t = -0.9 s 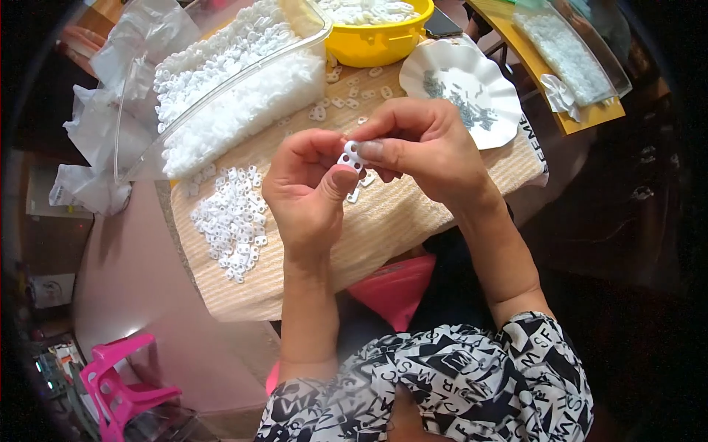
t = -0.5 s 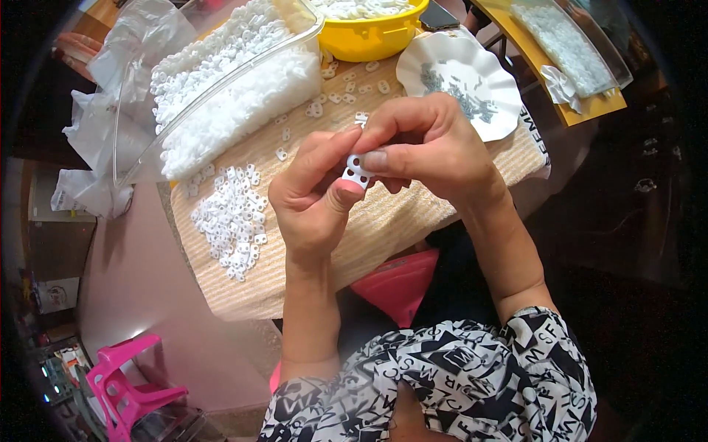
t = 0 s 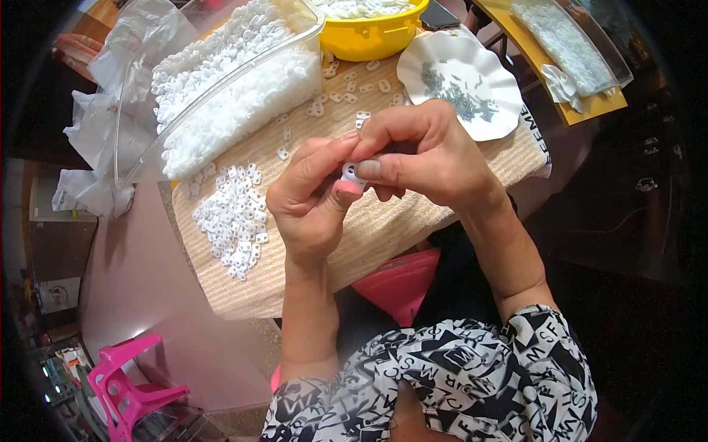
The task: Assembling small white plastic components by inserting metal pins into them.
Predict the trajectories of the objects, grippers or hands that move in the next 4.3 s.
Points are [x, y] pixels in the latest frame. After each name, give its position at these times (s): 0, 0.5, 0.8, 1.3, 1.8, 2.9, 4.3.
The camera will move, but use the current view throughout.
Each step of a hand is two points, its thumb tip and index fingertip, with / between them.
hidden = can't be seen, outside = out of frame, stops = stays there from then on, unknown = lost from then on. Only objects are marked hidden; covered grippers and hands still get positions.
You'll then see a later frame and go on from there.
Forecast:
small white plastic component with holes: [353, 173] [343, 153] [350, 142] [346, 147] stops
left hand: [361, 192]/[349, 141] [352, 172]/[340, 125] [343, 154]/[341, 141] [344, 160]/[324, 143] [344, 164]/[318, 142] [338, 168]/[328, 150] [348, 167]/[336, 144]
right hand: [362, 172]/[358, 166] [356, 149]/[349, 149] [359, 143]/[351, 138] [358, 151]/[341, 126] [353, 153]/[339, 132] [352, 155]/[341, 144] [353, 142]/[347, 144]

